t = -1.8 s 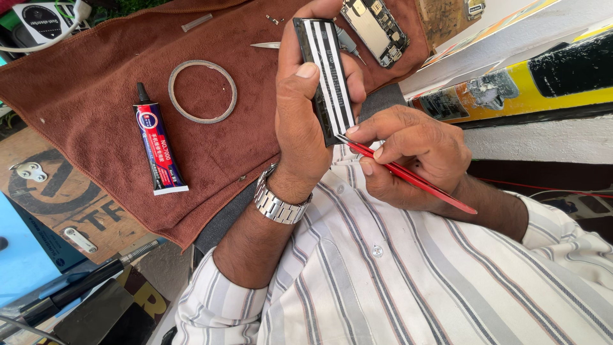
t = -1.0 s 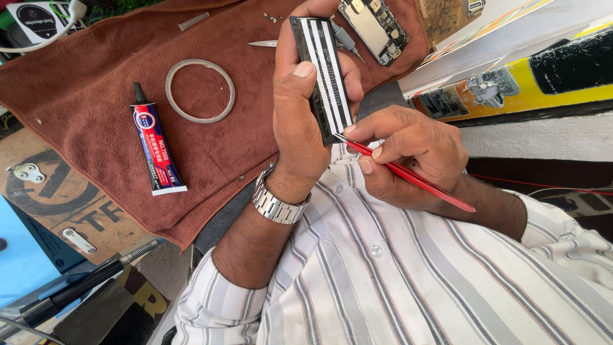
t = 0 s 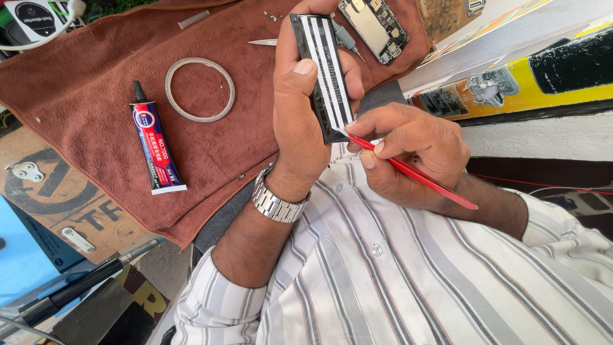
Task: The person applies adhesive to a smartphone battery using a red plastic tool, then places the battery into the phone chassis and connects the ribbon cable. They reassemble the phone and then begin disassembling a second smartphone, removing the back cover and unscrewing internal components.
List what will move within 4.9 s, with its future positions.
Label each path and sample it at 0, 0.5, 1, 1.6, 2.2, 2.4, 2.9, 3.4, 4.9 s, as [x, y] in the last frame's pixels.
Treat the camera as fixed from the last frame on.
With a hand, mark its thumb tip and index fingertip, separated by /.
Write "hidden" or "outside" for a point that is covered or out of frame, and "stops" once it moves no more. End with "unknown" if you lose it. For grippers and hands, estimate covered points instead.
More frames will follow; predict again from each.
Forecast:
black phone battery: [322, 79] [325, 78] [331, 81] [355, 84] [340, 81] [340, 82] [334, 79] [324, 81] [325, 85]
red tweezers: [408, 170] [411, 169] [436, 155] [425, 155] [456, 77] [394, 136] [438, 86] [465, 132] [410, 168]
white adhesive liner strip: [319, 75] [322, 74] [330, 77] [365, 113] [413, 121] hidden hidden hidden hidden
white adhesive liner strip: [327, 74] [329, 73] [337, 77] [340, 79] [343, 80] [342, 81] [337, 78] [328, 78] [329, 81]
white adhesive liner strip: [339, 73] [341, 72] [348, 77] [349, 79] [351, 81] [350, 82] [346, 79] [340, 77] [341, 80]
left hand: [302, 63]/[325, 13] [306, 63]/[328, 14] [315, 65]/[337, 17] [352, 74]/[360, 27] [324, 65]/[350, 23] [324, 65]/[347, 16] [316, 61]/[345, 20] [299, 60]/[333, 13] [301, 64]/[336, 20]
right hand: [361, 155]/[382, 146] [370, 153]/[392, 148] [393, 120]/[403, 111] [379, 108]/[387, 104] [433, 87]/[433, 88] [396, 139]/[371, 136] [447, 97]/[434, 85] [418, 126]/[428, 104] [362, 155]/[383, 146]

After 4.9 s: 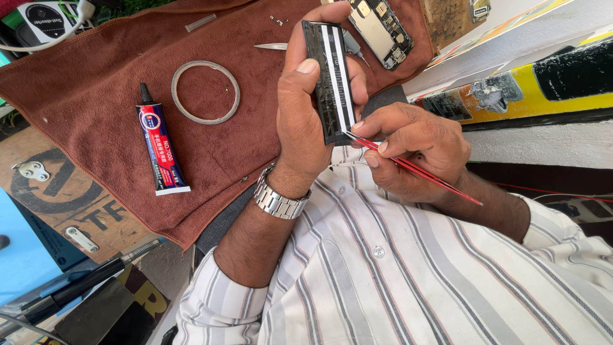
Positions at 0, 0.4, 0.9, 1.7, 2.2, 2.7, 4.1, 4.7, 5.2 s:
black phone battery: [329, 83] [329, 83] [329, 84] [330, 83] [329, 84] [341, 83] [323, 80] [313, 79] [314, 83]
red tweezers: [413, 168] [414, 167] [414, 168] [412, 171] [411, 171] [486, 100] outside [425, 173] [422, 172]
white adhesive liner strip: [333, 80] [333, 79] [334, 80] [334, 80] [334, 80] [423, 32] hidden hidden hidden
white adhesive liner strip: [345, 79] [345, 78] [345, 79] [346, 79] [344, 79] [354, 84] [338, 77] [331, 73] [332, 75]
left hand: [306, 63]/[341, 19] [306, 64]/[340, 18] [307, 65]/[340, 20] [309, 64]/[339, 23] [309, 64]/[339, 23] [319, 65]/[350, 21] [299, 59]/[332, 10] [285, 64]/[318, 3] [287, 71]/[318, 6]
right hand: [365, 154]/[386, 145] [368, 154]/[389, 143] [367, 154]/[386, 145] [364, 152]/[387, 148] [363, 152]/[386, 146] [458, 62]/[479, 56] [452, 131]/[468, 104] [386, 153]/[415, 145] [377, 157]/[404, 152]

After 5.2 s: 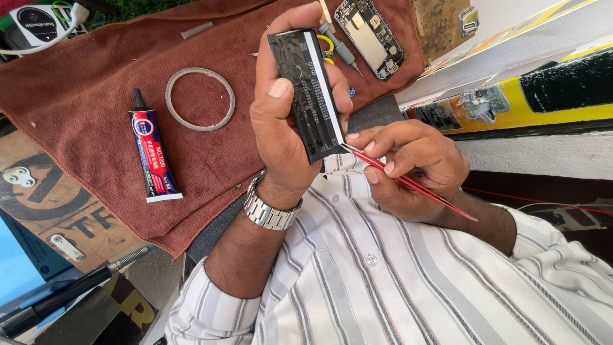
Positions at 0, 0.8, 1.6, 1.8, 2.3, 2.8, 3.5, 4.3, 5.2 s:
black phone battery: [306, 95] [309, 95] [319, 97] [319, 97] [322, 95] [173, 42] [337, 121] [436, 50] [437, 55]
red tweezers: [409, 182] [404, 186] [410, 183] [406, 184] [530, 84] [356, 131] [308, 90] stops
open silver phone chassis: [370, 37] [370, 37] [370, 37] [370, 37] [370, 37] [370, 37] [370, 37] [370, 37] [383, 37]
left hand: [281, 84]/[311, 23] [284, 83]/[313, 24] [296, 85]/[325, 29] [297, 85]/[326, 29] [301, 73]/[329, 30] [165, 39]/outside [323, 101]/[333, 71] [338, 49]/[335, 12] [361, 18]/[353, 6]
right hand: [367, 167]/[394, 162] [362, 168]/[388, 166] [368, 164]/[396, 158] [365, 163]/[391, 158] [491, 40]/[504, 38] [365, 142]/[362, 134] [361, 109]/[332, 122] [442, 60]/[441, 51] [431, 67]/[439, 62]

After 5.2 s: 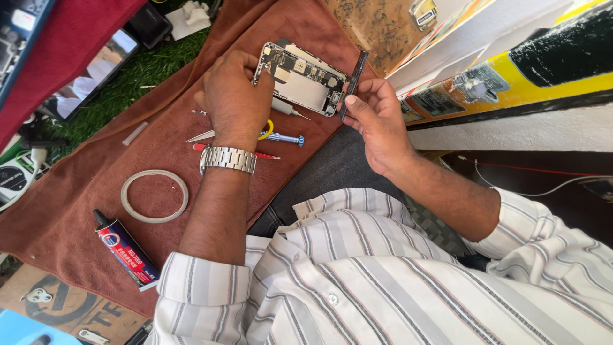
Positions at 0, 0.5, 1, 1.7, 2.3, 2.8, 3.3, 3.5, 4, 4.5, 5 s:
black phone battery: [353, 84] [338, 98] [247, 170] [268, 89] [235, 160] [231, 162] [235, 165] [234, 166] [230, 172] [229, 165] [232, 164]
open silver phone chassis: [301, 79] [199, 104] [139, 204] [243, 143] [223, 142] [233, 143] [237, 145] [236, 147] [231, 151] [232, 151] [235, 149]
left hand: [268, 76]/[256, 68] [122, 106]/[144, 89] [27, 264]/[74, 197] [228, 174]/[211, 130] [216, 196]/[181, 143] [214, 187]/[200, 150] [215, 184]/[208, 155] [214, 184]/[211, 159] [208, 185]/[209, 164] [210, 179]/[212, 157] [214, 177]/[214, 152]
right hand: [350, 98]/[359, 89] [354, 109]/[345, 95] [276, 166]/[237, 170] [292, 124]/[277, 97] [255, 183]/[232, 161] [250, 184]/[235, 169] [252, 186]/[238, 170] [252, 189]/[238, 173] [250, 193]/[233, 176] [255, 191]/[237, 164] [253, 191]/[229, 167]

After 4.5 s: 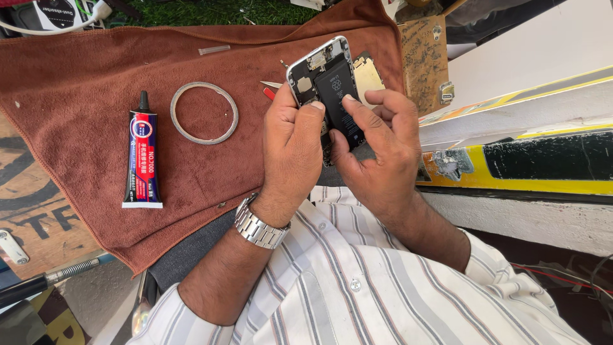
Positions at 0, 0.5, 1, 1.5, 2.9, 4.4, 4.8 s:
black phone battery: [339, 102] [341, 102] [329, 103] [324, 105] [257, 113] [286, 151] [270, 136]
open silver phone chassis: [328, 98] [329, 98] [318, 102] [310, 103] [259, 114] [289, 145] [270, 127]
phone screen with metal backplate: [369, 82] [369, 82] [369, 82] [369, 82] [384, 76] [324, 100] [322, 109]
left hand: [316, 104]/[328, 87] [318, 105]/[327, 86] [308, 101]/[313, 83] [323, 93]/[316, 80] [278, 114]/[247, 84] [299, 173]/[272, 116] [288, 146]/[252, 91]
right hand: [338, 138]/[349, 103] [335, 138]/[347, 101] [359, 130]/[343, 122] [338, 137]/[339, 139] [386, 88]/[390, 76] [336, 101]/[310, 75] [333, 110]/[317, 94]

